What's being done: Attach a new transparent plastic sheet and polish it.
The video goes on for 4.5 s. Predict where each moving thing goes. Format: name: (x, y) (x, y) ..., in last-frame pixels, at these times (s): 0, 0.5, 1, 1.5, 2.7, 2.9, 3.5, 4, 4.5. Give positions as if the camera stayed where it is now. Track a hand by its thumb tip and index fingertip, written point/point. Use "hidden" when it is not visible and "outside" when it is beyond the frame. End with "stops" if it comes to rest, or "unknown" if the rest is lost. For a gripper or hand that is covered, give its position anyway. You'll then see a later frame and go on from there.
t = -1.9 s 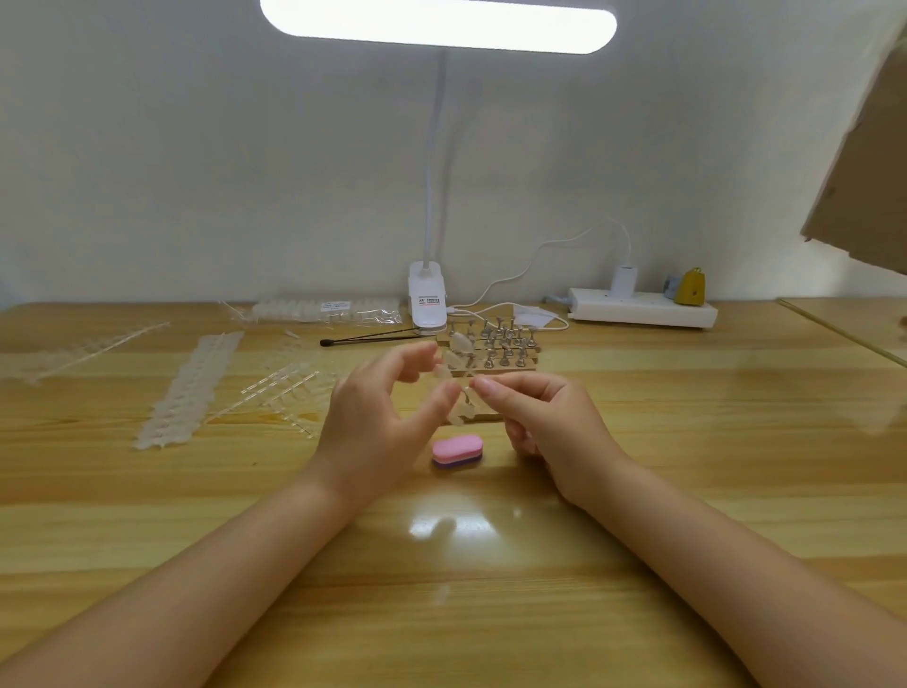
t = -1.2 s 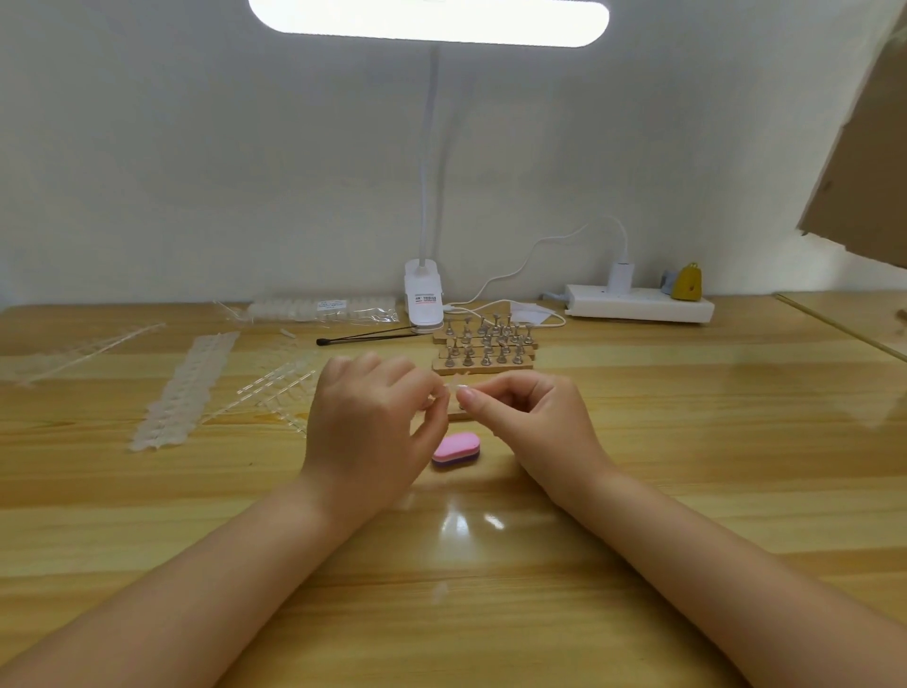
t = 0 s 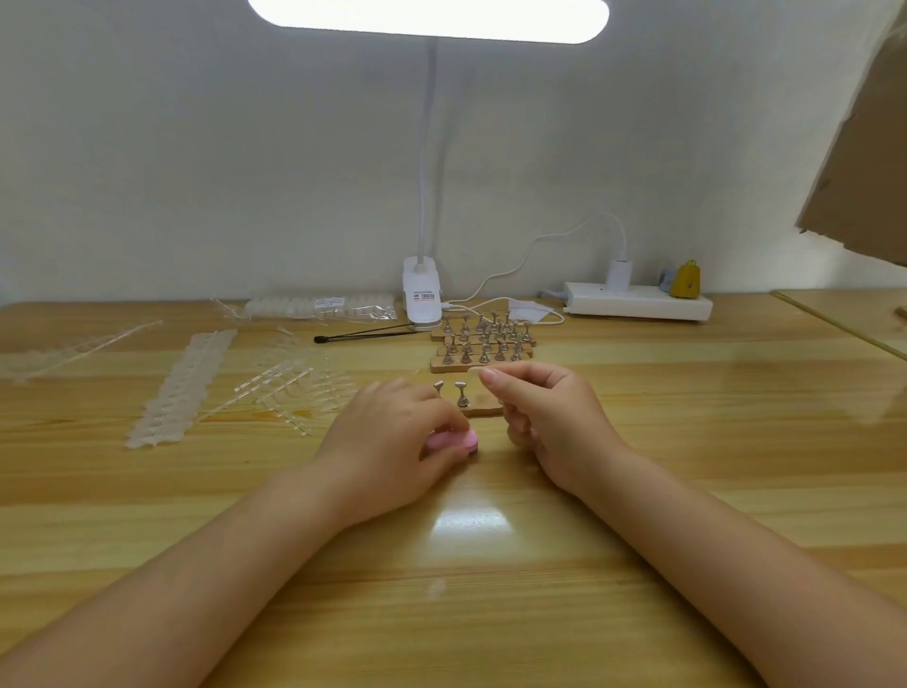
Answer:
pink nail buffer block: (452, 444) (449, 383) (473, 384) (458, 368) (451, 373) (472, 390) (469, 382) (453, 371) (471, 385)
left hand: (480, 435)/(472, 422) (446, 392)/(448, 369) (469, 389)/(470, 362) (453, 379)/(459, 350) (461, 390)/(458, 372) (473, 392)/(469, 386) (470, 386)/(473, 367) (447, 383)/(454, 361) (476, 387)/(476, 382)
right hand: (479, 376)/(475, 377) (478, 386)/(472, 387) (476, 388)/(474, 387) (475, 386)/(477, 383) (484, 386)/(489, 395) (481, 393)/(485, 399) (481, 383)/(485, 380) (479, 386)/(482, 391) (482, 394)/(482, 395)

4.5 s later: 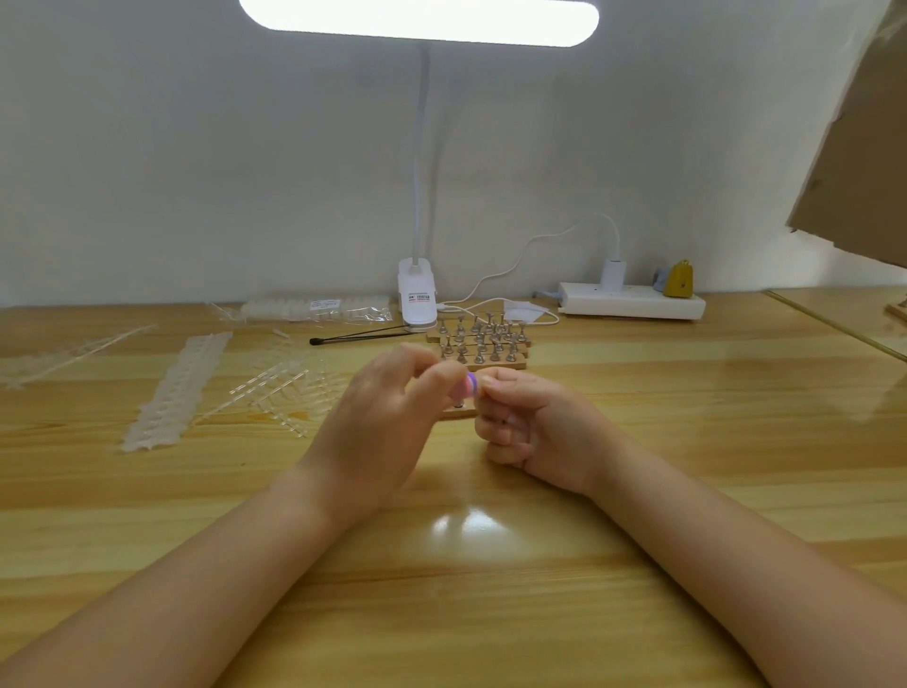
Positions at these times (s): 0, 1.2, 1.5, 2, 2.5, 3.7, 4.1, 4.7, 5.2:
pink nail buffer block: (465, 386) (470, 386) (472, 387) (449, 388) (478, 383) (448, 439) stops
clear false nail tip: hidden hidden hidden (482, 369) hidden (465, 389) (435, 380) (427, 397) (419, 400)
left hand: (470, 388)/(471, 382) (459, 390)/(469, 360) (457, 390)/(468, 356) (448, 390)/(449, 372) (466, 393)/(472, 368) (467, 412)/(464, 385) (441, 387)/(431, 375) (433, 394)/(425, 389) (435, 392)/(428, 386)
right hand: (476, 395)/(476, 395) (470, 382)/(457, 392) (467, 383)/(455, 396) (483, 364)/(476, 389) (472, 371)/(471, 386) (459, 375)/(454, 406) (486, 355)/(487, 402) (497, 384)/(509, 405) (502, 382)/(502, 397)

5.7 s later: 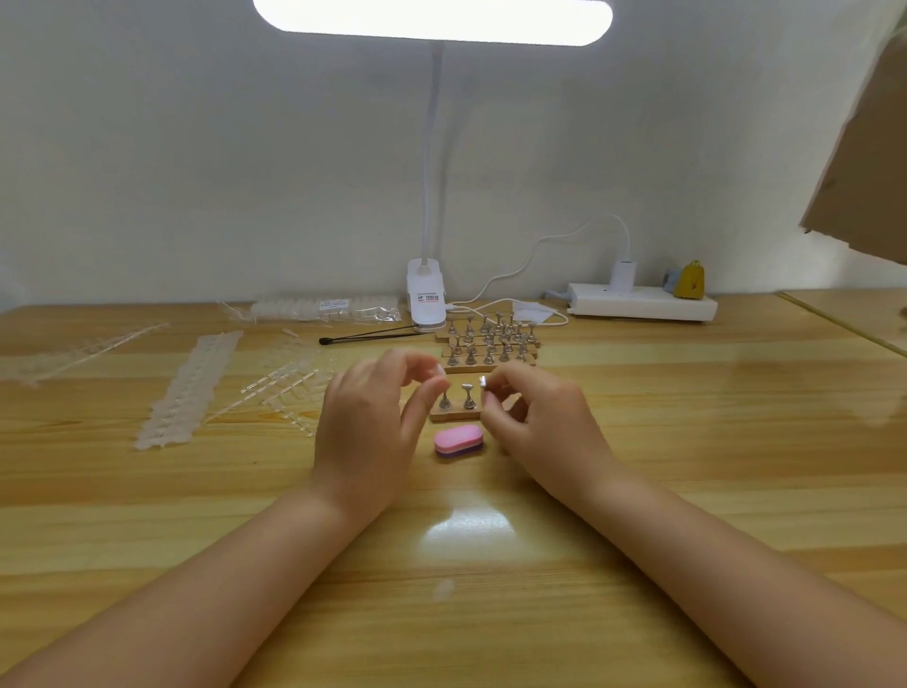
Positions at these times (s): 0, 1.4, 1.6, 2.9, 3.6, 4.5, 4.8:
clear plastic strip of nail tips: hidden hidden hidden (398, 413) (422, 379) (457, 387) (473, 384)
clear false nail tip: (441, 370) (463, 386) (469, 386) (512, 388) (511, 385) hidden hidden
small metal nail stand: (485, 387) (467, 395) (472, 395) (512, 396) (511, 392) hidden hidden
left hand: (445, 377)/(436, 370) (466, 395)/(467, 375) (468, 388)/(463, 365) (414, 396)/(388, 396) (422, 357)/(410, 360) (444, 403)/(460, 373) (456, 399)/(471, 375)
right hand: (484, 396)/(480, 399) (476, 399)/(464, 394) (474, 397)/(468, 392) (510, 388)/(508, 400) (505, 382)/(519, 416) (460, 392)/(466, 408) (468, 385)/(467, 404)

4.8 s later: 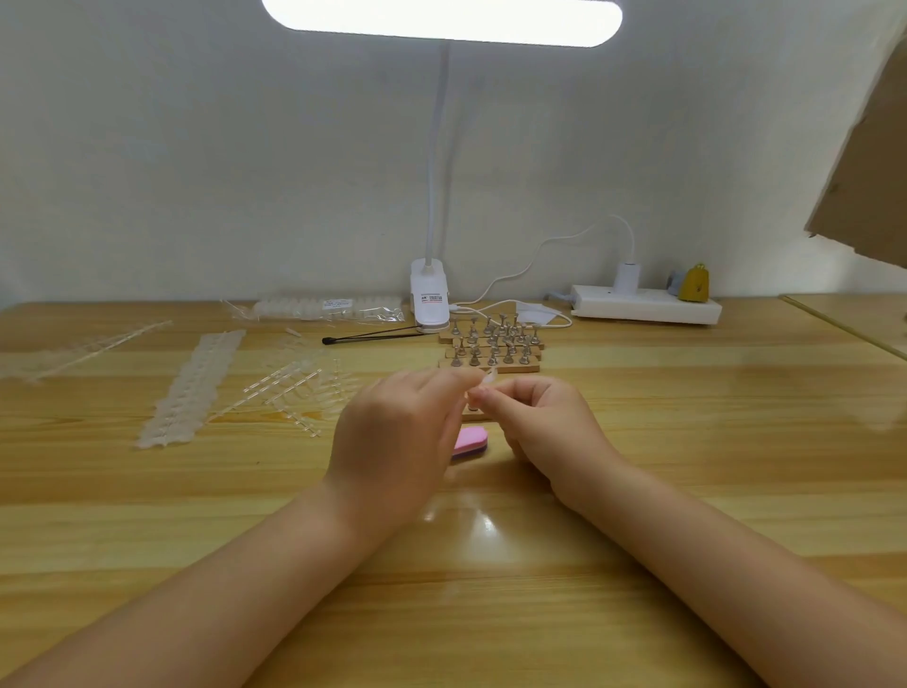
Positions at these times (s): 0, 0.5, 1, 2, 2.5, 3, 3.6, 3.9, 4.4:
pink nail buffer block: (466, 441) (466, 441) (466, 441) (447, 353) (490, 386) (466, 378) (460, 383) (467, 383) (461, 372)
clear plastic strip of nail tips: (478, 386) (461, 382) (452, 372) hidden hidden hidden hidden hidden hidden
clear false nail tip: (476, 390) (477, 380) (493, 371) (499, 363) stops
left hand: (461, 401)/(477, 376) (461, 390)/(459, 368) (450, 394)/(471, 365) (459, 353)/(454, 338) (476, 400)/(487, 369) (460, 389)/(465, 361) (452, 390)/(463, 365) (458, 392)/(469, 367) (462, 376)/(453, 355)
right hand: (472, 387)/(472, 406) (483, 378)/(476, 397) (483, 374)/(489, 403) (495, 367)/(488, 385) (489, 373)/(497, 389) (495, 368)/(493, 381) (495, 376)/(496, 389) (496, 369)/(497, 385) (501, 360)/(498, 382)

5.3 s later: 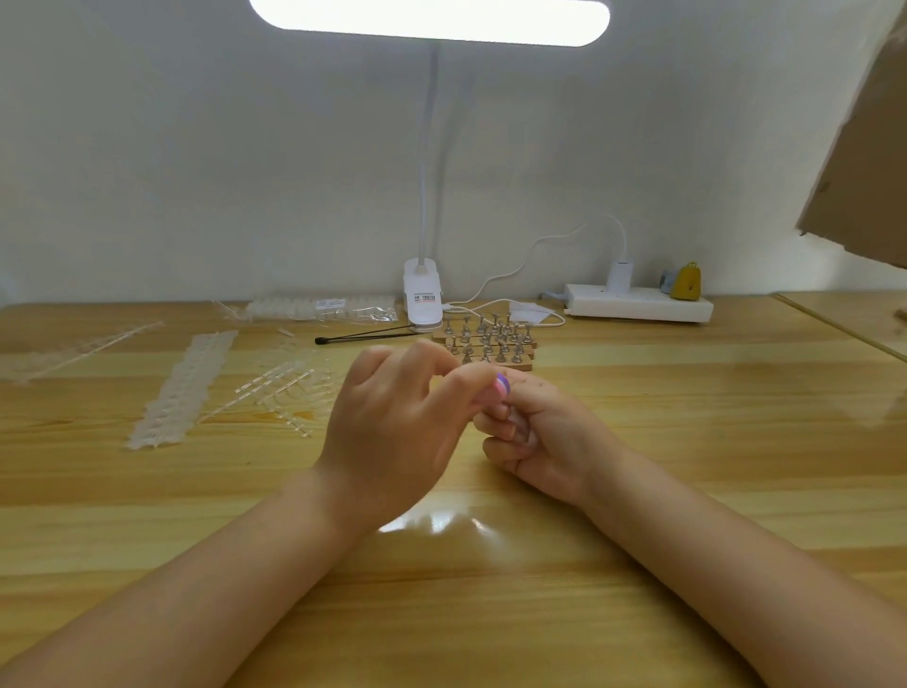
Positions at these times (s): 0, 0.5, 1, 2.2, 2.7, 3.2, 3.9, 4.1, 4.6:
pink nail buffer block: (492, 389) (450, 367) (466, 380) (447, 383) (462, 390) (483, 387) (460, 378) (459, 407) (459, 453)
clear false nail tip: (484, 368) (481, 369) (486, 370) (461, 394) (478, 379) (482, 376) (486, 373) (488, 366) (470, 387)
left hand: (482, 383)/(488, 366) (449, 371)/(451, 351) (455, 386)/(466, 360) (449, 385)/(451, 367) (457, 388)/(458, 375) (468, 388)/(475, 363) (442, 390)/(458, 366) (452, 409)/(458, 400) (479, 405)/(481, 373)
right hand: (476, 385)/(484, 391) (479, 371)/(481, 388) (481, 367)/(485, 385) (463, 403)/(458, 398) (482, 385)/(466, 389) (476, 384)/(471, 391) (483, 380)/(481, 391) (489, 364)/(483, 378) (467, 379)/(457, 404)

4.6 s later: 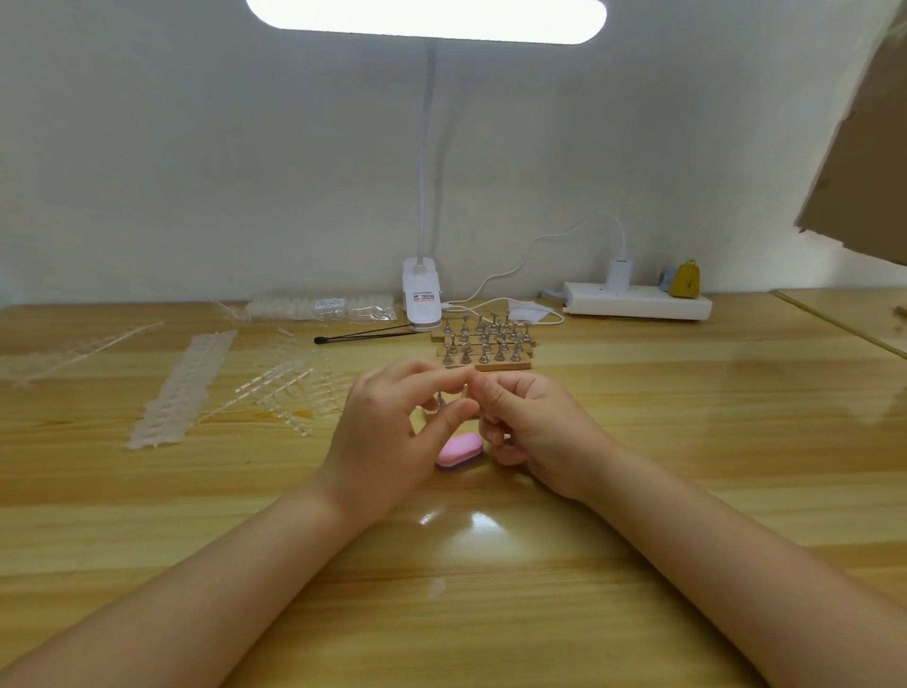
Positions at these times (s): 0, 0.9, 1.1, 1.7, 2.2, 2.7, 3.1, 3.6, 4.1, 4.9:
clear plastic strip of nail tips: hidden hidden hidden hidden hidden hidden (407, 406) (400, 401) (405, 358) (396, 351)
clear false nail tip: (469, 386) (428, 390) (436, 396) (448, 384) (453, 388) (454, 388) (484, 377) (483, 394) stops
left hand: (477, 403)/(479, 372) (435, 388)/(422, 383) (443, 392)/(429, 387) (463, 391)/(443, 374) (468, 397)/(450, 377) (466, 394)/(457, 378) (400, 372)/(381, 358) (410, 397)/(394, 382) (408, 363)/(411, 372) (400, 355)/(409, 357)
right hand: (465, 377)/(456, 402) (470, 395)/(469, 402) (471, 394)/(474, 401) (474, 392)/(477, 397) (458, 400)/(452, 389) (461, 402)/(454, 392) (476, 388)/(479, 393) (481, 402)/(483, 407) stops

